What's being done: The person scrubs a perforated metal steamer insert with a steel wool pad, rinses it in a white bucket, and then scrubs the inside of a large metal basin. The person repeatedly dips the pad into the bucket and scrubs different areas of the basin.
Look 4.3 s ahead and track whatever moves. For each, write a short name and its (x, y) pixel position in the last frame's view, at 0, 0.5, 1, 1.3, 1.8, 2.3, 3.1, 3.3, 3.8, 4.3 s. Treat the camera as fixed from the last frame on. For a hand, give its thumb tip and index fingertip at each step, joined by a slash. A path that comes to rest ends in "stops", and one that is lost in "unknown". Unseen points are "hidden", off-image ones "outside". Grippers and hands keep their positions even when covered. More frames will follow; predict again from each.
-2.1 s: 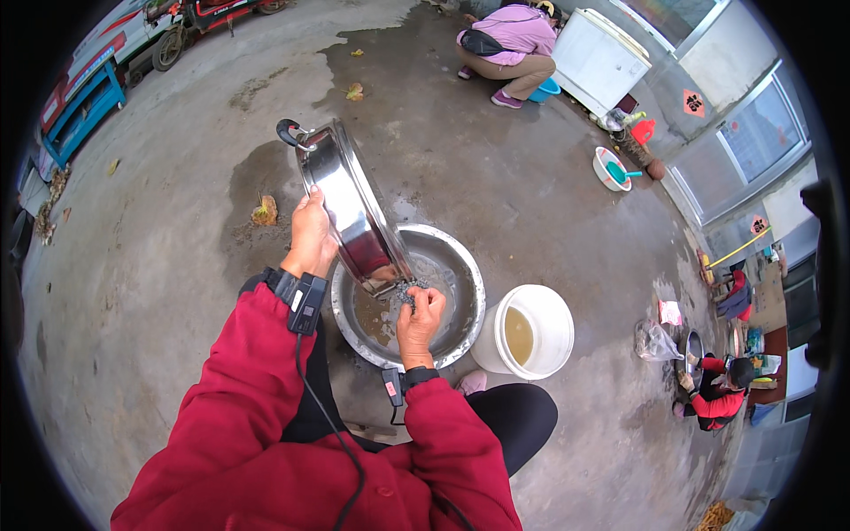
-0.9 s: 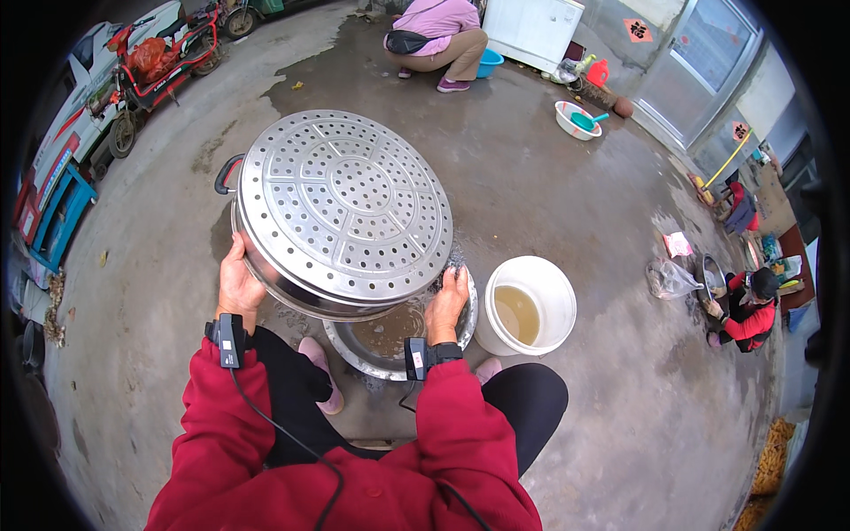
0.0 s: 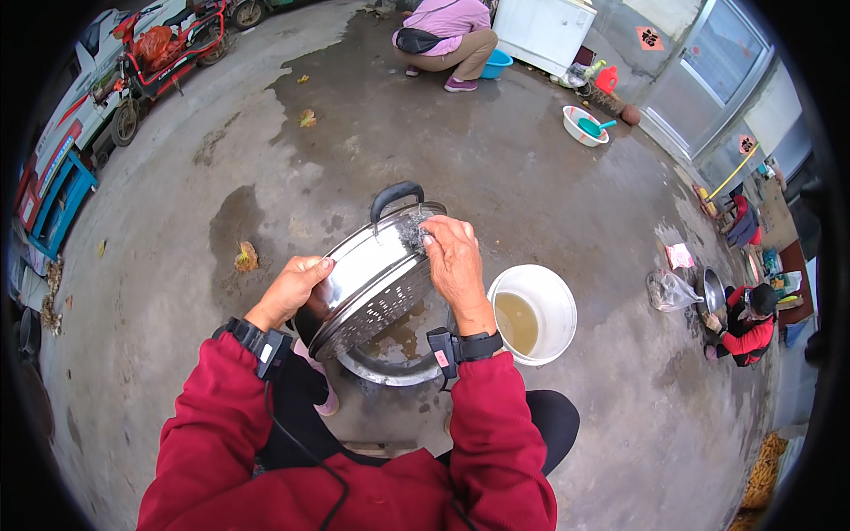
perforated metal steamer insert: (369, 279) (377, 282) (394, 292) (415, 274) (385, 315) (371, 330) (527, 257) (537, 276) (536, 283) (500, 246)
steel wool pad: (414, 231) (408, 249) (491, 267) (514, 234) (485, 318) (463, 365) (531, 366) (547, 365) (582, 363) (546, 369)
white plastic bucket: (531, 315) (531, 315) (531, 315) (531, 315) (531, 315) (531, 315) (531, 315) (531, 315) (547, 317) (556, 318)
left hand: (329, 258)/(327, 284) (345, 265)/(339, 289) (319, 262)/(320, 284) (323, 253)/(319, 282) (365, 327)/(341, 322) (368, 366)/(349, 355) (400, 309)/(401, 281) (453, 303)/(440, 288) (476, 306)/(478, 297) (410, 279)/(417, 276)
right hand: (437, 241)/(434, 228) (427, 260)/(425, 240) (494, 262)/(490, 254) (522, 222)/(513, 227) (467, 284)/(473, 307) (451, 351)/(454, 357) (586, 323)/(584, 323) (587, 342)/(585, 342) (592, 344)/(585, 350) (548, 344)/(544, 353)

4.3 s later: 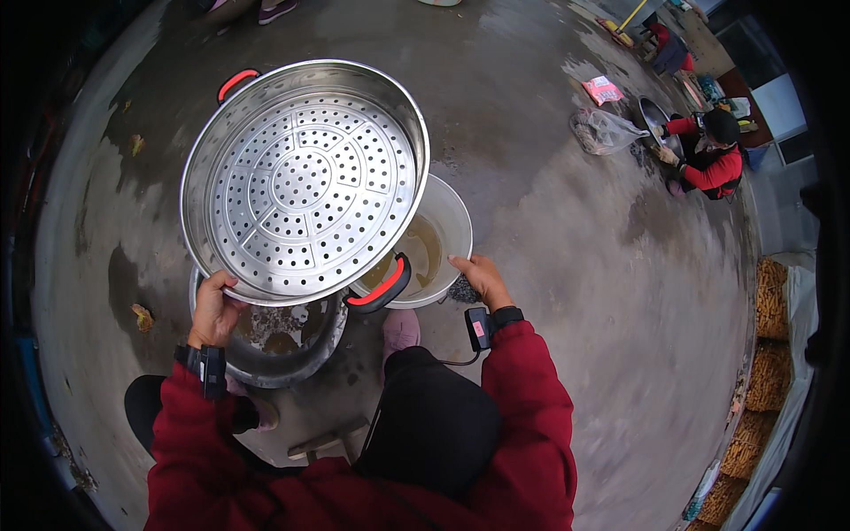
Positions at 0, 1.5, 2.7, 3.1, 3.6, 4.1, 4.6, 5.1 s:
perforated metal steamer insert: (305, 182) (584, 251) (580, 241) stops
steel wool pad: (464, 288) (533, 362) (597, 390) (804, 262) (294, 315) (319, 323) (230, 370) (213, 339)
white plastic bucket: (422, 243) hidden (510, 267) stops
large metal basin: (270, 325) (270, 325) (270, 325) (270, 325) (270, 325) (270, 325) (296, 289) (298, 290)
left hand: (233, 278)/(242, 267) (526, 258)/(526, 249) (223, 328)/(231, 327) (191, 311)/(200, 305) (147, 306)/(155, 302) (146, 327)/(153, 318) (225, 380)/(250, 372) (255, 370)/(252, 362)
right hand: (453, 258)/(456, 267) (554, 347)/(549, 344) (629, 391)/(611, 377) (812, 286)/(810, 226) (285, 322)/(293, 309) (323, 325)/(323, 322) (243, 381)/(232, 379) (219, 343)/(210, 335)

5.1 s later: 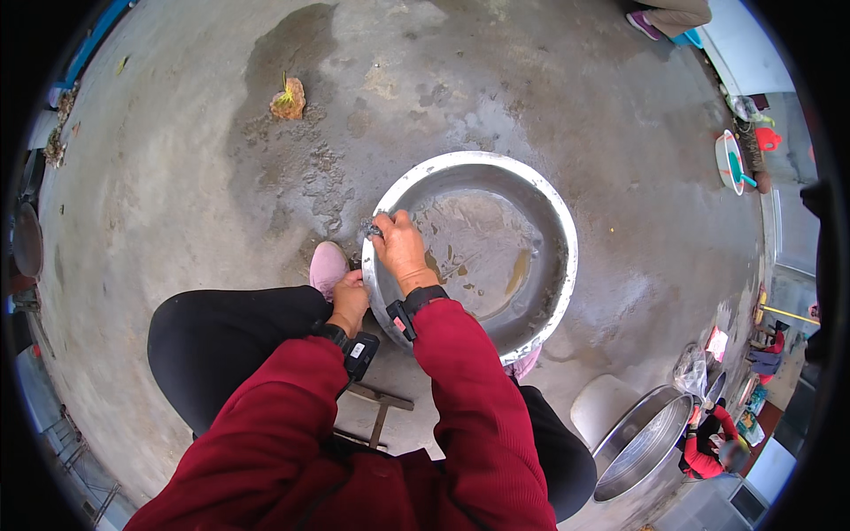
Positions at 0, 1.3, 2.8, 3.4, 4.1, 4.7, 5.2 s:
steel wool pad: (373, 230) (375, 266) (467, 282) (400, 206) (387, 221) (407, 236) (477, 307)
left hand: (370, 284)/(374, 275) (374, 292)/(376, 284) (369, 260)/(365, 239) (385, 282)/(379, 263) (387, 283)/(378, 266) (386, 282)/(375, 266) (382, 260)/(370, 256)
right hand: (375, 239)/(377, 224) (376, 275)/(386, 260) (463, 293)/(475, 283) (400, 211)/(407, 198) (386, 225)/(394, 210) (403, 242)/(415, 231) (473, 311)/(486, 304)

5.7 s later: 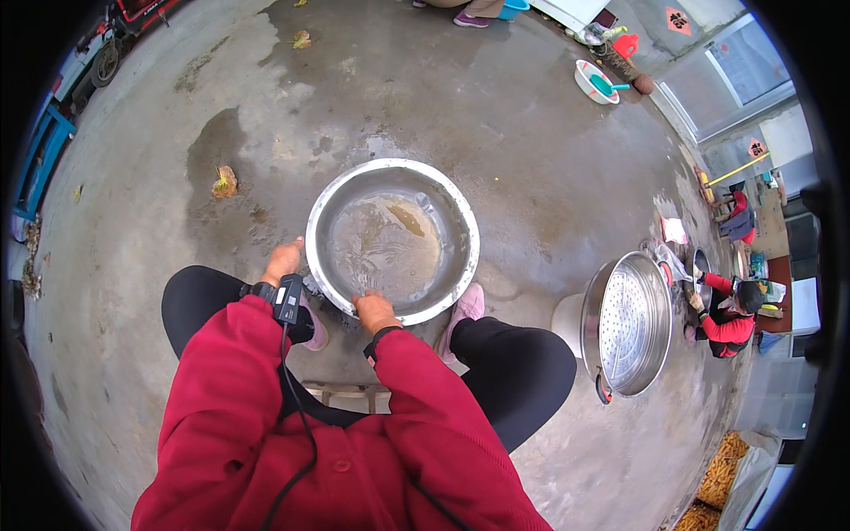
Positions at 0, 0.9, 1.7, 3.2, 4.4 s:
steel wool pad: (368, 295) (333, 300) (354, 313) (339, 298) (343, 300)
left hand: (302, 236)/(295, 249) (316, 270)/(313, 280) (317, 275)/(314, 282) (319, 273)/(315, 276) (322, 275)/(320, 280)
right hand: (362, 310)/(357, 302) (340, 310)/(338, 296) (351, 318)/(356, 305) (340, 307)/(347, 296) (344, 312)/(351, 298)

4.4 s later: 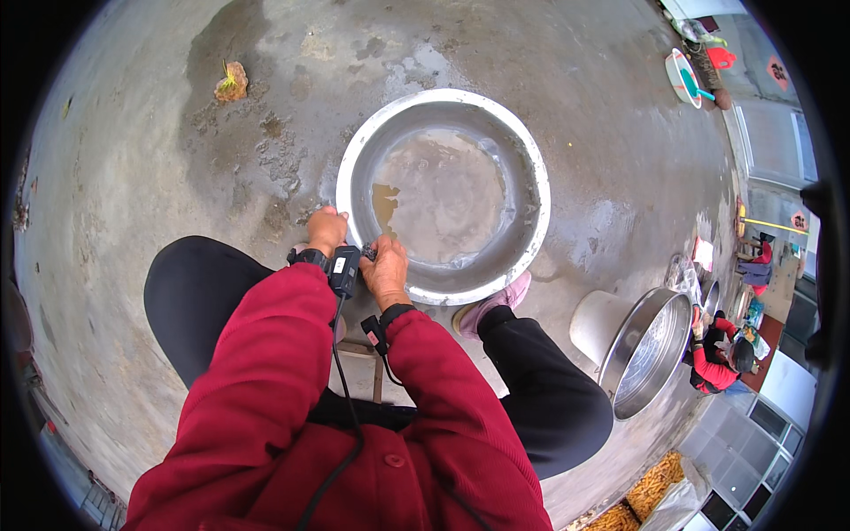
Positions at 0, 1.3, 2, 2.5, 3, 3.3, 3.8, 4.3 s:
steel wool pad: (369, 252) (379, 268) (398, 279) (392, 275) (386, 271) (377, 266) (393, 275) (383, 266)
right hand: (369, 267)/(380, 252) (380, 280)/(389, 263) (397, 287)/(403, 271) (391, 286)/(397, 268) (385, 281)/(390, 265) (379, 275)/(384, 261) (390, 284)/(394, 262) (382, 278)/(388, 257)

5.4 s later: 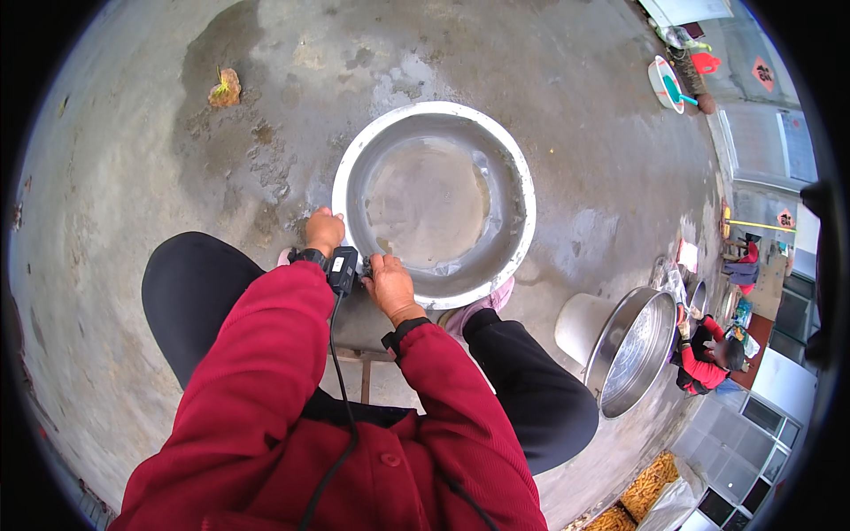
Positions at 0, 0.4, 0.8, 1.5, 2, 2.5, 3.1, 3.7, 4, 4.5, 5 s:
steel wool pad: (365, 268) (379, 276) (374, 273) (376, 272) (386, 275) (375, 276) (411, 252) (394, 233) (339, 205) (343, 193) (348, 177)
left hand: (339, 215)/(333, 221) (340, 215)/(334, 221) (341, 213)/(335, 219) (341, 214)/(336, 218) (340, 216)/(334, 217) (337, 221)/(336, 223) (311, 74)/(305, 69) (254, 60)/(262, 68) (326, 150)/(335, 169) (327, 184)/(339, 178) (331, 190)/(341, 178)
right hand: (367, 280)/(376, 265) (374, 281)/(384, 269) (371, 282)/(381, 268) (374, 283)/(380, 265) (385, 283)/(388, 267) (382, 289)/(376, 271) (406, 264)/(414, 246) (387, 240)/(396, 220) (338, 228)/(334, 206) (350, 194)/(345, 178) (353, 183)/(351, 167)

